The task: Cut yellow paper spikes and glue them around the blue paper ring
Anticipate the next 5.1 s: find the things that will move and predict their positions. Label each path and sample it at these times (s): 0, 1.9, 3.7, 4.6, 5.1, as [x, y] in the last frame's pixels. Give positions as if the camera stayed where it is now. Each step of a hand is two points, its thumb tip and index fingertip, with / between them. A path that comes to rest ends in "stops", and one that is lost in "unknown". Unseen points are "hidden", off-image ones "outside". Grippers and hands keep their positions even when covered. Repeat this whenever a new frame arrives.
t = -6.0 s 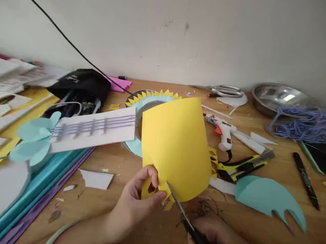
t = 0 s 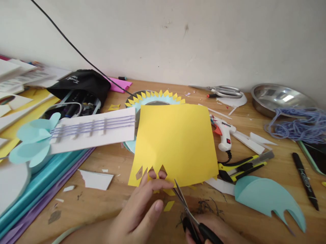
yellow paper sheet: [175, 144] [177, 148] [158, 153] [157, 149] [157, 143]
black-handled scissors: [190, 215] hidden [198, 209] [195, 206] [199, 202]
left hand: [160, 201]/[173, 187] [165, 200]/[178, 199] [168, 241]/[173, 187] [169, 232]/[170, 181] [168, 225]/[170, 178]

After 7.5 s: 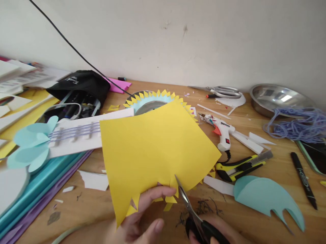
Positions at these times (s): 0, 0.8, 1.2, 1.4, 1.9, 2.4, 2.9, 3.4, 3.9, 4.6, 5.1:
black-handled scissors: hidden [195, 210] [194, 208] [194, 207] [194, 205] [196, 205] [196, 205] [195, 204] [194, 203] stops
left hand: [160, 220]/[165, 193] [157, 212]/[167, 190] [157, 210]/[166, 189] [158, 209]/[166, 188] [160, 211]/[167, 186] [161, 210]/[168, 185] [163, 217]/[172, 190] [166, 221]/[176, 199] [171, 224]/[179, 193] [170, 222]/[180, 193] [174, 229]/[188, 201]

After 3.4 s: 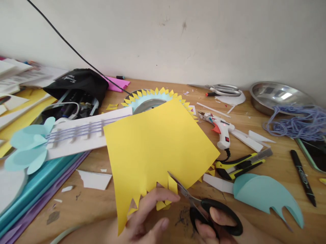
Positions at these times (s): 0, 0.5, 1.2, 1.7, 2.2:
left hand: [166, 220]/[175, 197] [170, 223]/[178, 192] [170, 220]/[179, 192] [174, 228]/[187, 200] unknown

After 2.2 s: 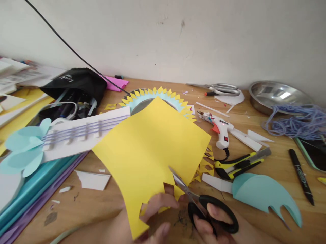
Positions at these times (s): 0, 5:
right hand: [206, 202]/[204, 232] [201, 224]/[195, 236]

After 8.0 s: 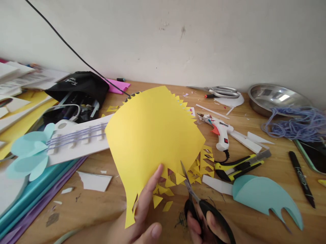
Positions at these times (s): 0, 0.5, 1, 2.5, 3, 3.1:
yellow paper sheet: [153, 136] [153, 133] [174, 142] [171, 148] stops
black-handled scissors: [194, 197] [194, 200] [191, 207] [184, 210] stops
left hand: [153, 226]/[154, 176] [149, 221]/[151, 175] [147, 193]/[155, 170] [168, 182]/[155, 168] stops
right hand: [207, 211]/[196, 231] [205, 223]/[194, 236] outside [178, 239]/outside [181, 233]/outside [181, 233]/outside

